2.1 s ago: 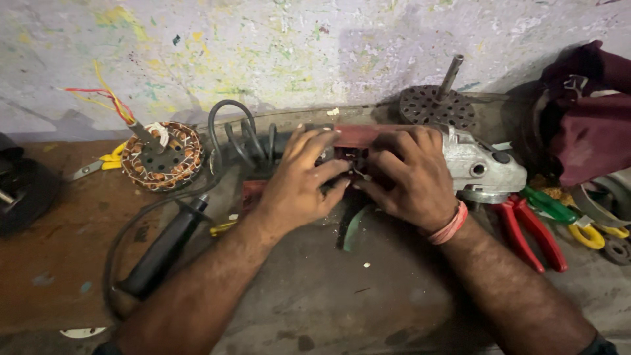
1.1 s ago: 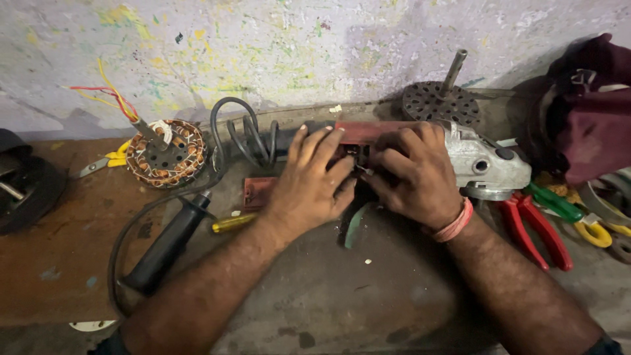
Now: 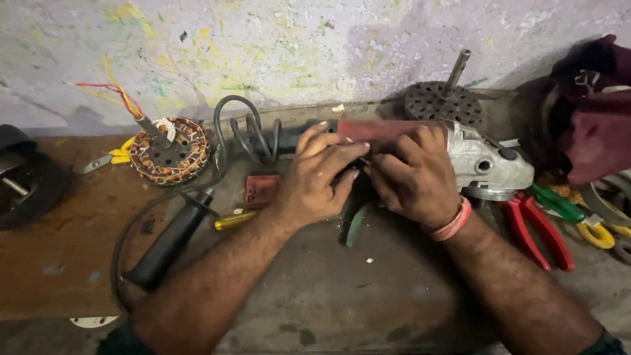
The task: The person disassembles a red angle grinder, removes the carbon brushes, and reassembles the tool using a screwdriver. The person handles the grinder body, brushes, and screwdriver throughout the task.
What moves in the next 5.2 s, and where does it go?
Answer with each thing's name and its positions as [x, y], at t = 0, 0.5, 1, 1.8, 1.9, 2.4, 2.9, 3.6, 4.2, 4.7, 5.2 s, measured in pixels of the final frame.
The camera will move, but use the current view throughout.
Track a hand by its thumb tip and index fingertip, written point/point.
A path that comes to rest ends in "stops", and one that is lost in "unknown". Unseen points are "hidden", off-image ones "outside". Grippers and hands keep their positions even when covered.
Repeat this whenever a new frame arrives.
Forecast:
left hand: [355, 173]/[364, 148] [352, 154]/[351, 145] [355, 157]/[353, 145] [351, 156]/[353, 151] [351, 156]/[353, 152] [350, 159]/[353, 150] [347, 158]/[355, 149] [351, 163]/[350, 83] [349, 154]/[340, 81] [350, 146]/[329, 93] [349, 146]/[324, 86]
right hand: [369, 169]/[373, 161] [388, 147]/[393, 138] [388, 147]/[392, 139] [386, 150]/[392, 144] [386, 150]/[391, 144] [384, 151]/[390, 142] [384, 150]/[389, 140] [386, 152]/[393, 143] [389, 150]/[398, 143] stops

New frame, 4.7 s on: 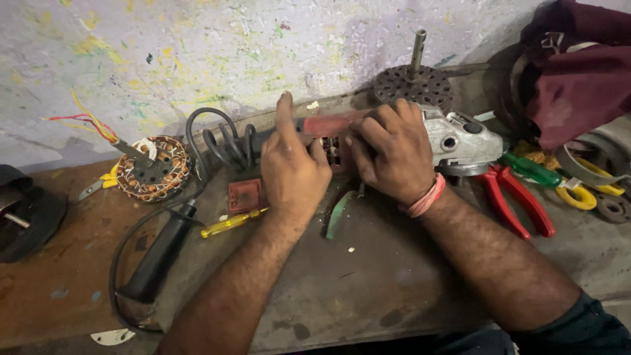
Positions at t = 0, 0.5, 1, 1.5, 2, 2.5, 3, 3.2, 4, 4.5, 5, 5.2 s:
left hand: [316, 141]/[281, 94] [316, 141]/[278, 87] [315, 140]/[276, 89] [314, 141]/[277, 104] [315, 145]/[289, 108] [316, 143]/[289, 103] [319, 146]/[301, 116] [318, 145]/[299, 118] [311, 157]/[304, 135] [320, 156]/[308, 142] [319, 144]/[310, 141] [320, 147]/[314, 145]
right hand: [349, 140]/[356, 131] [349, 140]/[357, 131] [350, 141]/[357, 131] [349, 140]/[356, 132] [349, 140]/[357, 131] [349, 139]/[358, 131] [349, 139]/[358, 134] [348, 140]/[359, 134] [348, 143]/[357, 136] [349, 143]/[358, 136] [345, 153]/[346, 130] [344, 153]/[345, 129]

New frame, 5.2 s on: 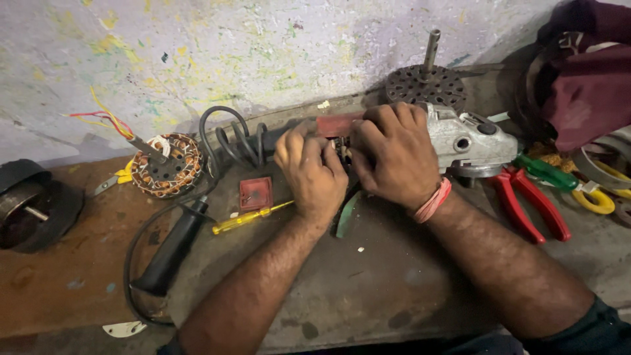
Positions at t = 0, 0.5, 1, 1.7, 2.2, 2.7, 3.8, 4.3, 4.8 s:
yellow-handled screwdriver: [264, 212] [264, 212] [264, 212] [264, 212] [264, 212] [264, 212] [264, 212] [262, 194] [337, 102]
left hand: [331, 144]/[325, 142] [327, 145]/[323, 142] [330, 144]/[324, 140] [331, 144]/[327, 141] [332, 143]/[328, 139] [331, 145]/[329, 140] [305, 208]/[305, 186] [308, 222]/[320, 185] [337, 152]/[320, 130]
right hand: [355, 151]/[357, 127] [352, 152]/[353, 125] [351, 155]/[355, 123] [349, 158]/[354, 126] [350, 159]/[354, 123] [349, 160]/[353, 125] [352, 161]/[354, 126] [347, 164]/[352, 134] [376, 148]/[373, 136]

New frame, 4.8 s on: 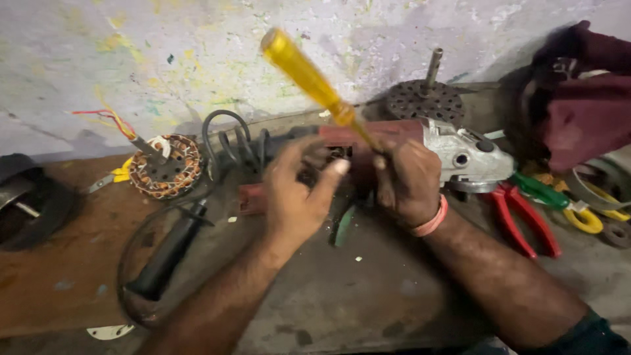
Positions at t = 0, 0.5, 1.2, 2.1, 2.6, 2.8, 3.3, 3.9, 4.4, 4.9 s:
yellow-handled screwdriver: [343, 113] [221, 117] [269, 156] [397, 168] [331, 217] [330, 219] [334, 224] stops
left hand: [341, 162]/[324, 139] [283, 127]/[282, 122] [324, 153]/[318, 151] [337, 174]/[334, 154] [325, 163]/[317, 150] [337, 167]/[329, 152] [329, 155]/[321, 156] [328, 157]/[324, 160] [327, 157]/[324, 158] [330, 157]/[327, 153]
right hand: [377, 158]/[375, 147] [358, 152]/[369, 139] [339, 181]/[357, 129] [376, 169]/[369, 156] [350, 229]/[351, 211] [346, 221]/[348, 206] [379, 144]/[385, 139] [376, 146]/[384, 139] stops

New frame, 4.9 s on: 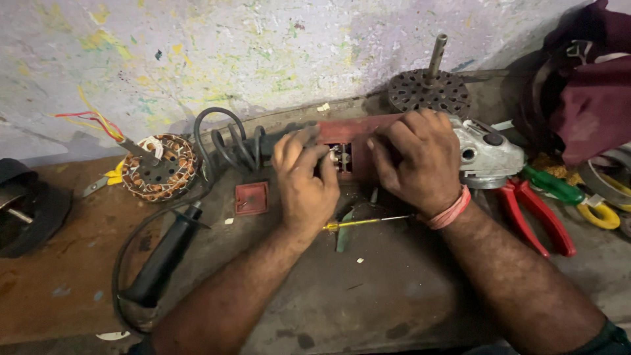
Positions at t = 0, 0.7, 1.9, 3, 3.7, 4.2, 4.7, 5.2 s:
yellow-handled screwdriver: [333, 226] [333, 226] [333, 226] [333, 226] [333, 226] [333, 226] [468, 139] [403, 196]
left hand: [329, 155]/[326, 150] [335, 155]/[330, 150] [332, 158]/[322, 149] [327, 156]/[329, 148] [333, 155]/[332, 149] [329, 156]/[327, 151] [333, 156]/[331, 149] [342, 161]/[330, 152]
right hand: [375, 143]/[384, 137] [350, 179]/[360, 125] [350, 180]/[361, 127] [350, 179]/[360, 128] [365, 211]/[361, 196] [381, 235]/[368, 222] [408, 162]/[414, 151] [364, 181]/[361, 172]

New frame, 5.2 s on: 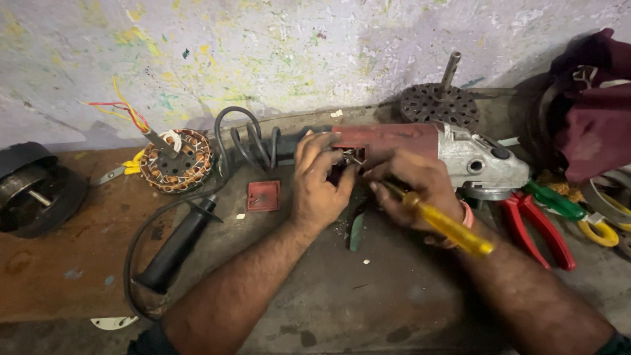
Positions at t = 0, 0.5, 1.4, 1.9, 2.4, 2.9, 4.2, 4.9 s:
yellow-handled screwdriver: [412, 201] [406, 201] [396, 203] [415, 198] [406, 198] [407, 197] [401, 202] [418, 199]
right hand: [374, 186]/[372, 177] [375, 186]/[371, 178] [369, 186]/[368, 177] [381, 173]/[384, 168] [375, 180]/[372, 171] [375, 179]/[373, 171] [370, 185]/[370, 174] [380, 179]/[384, 173]

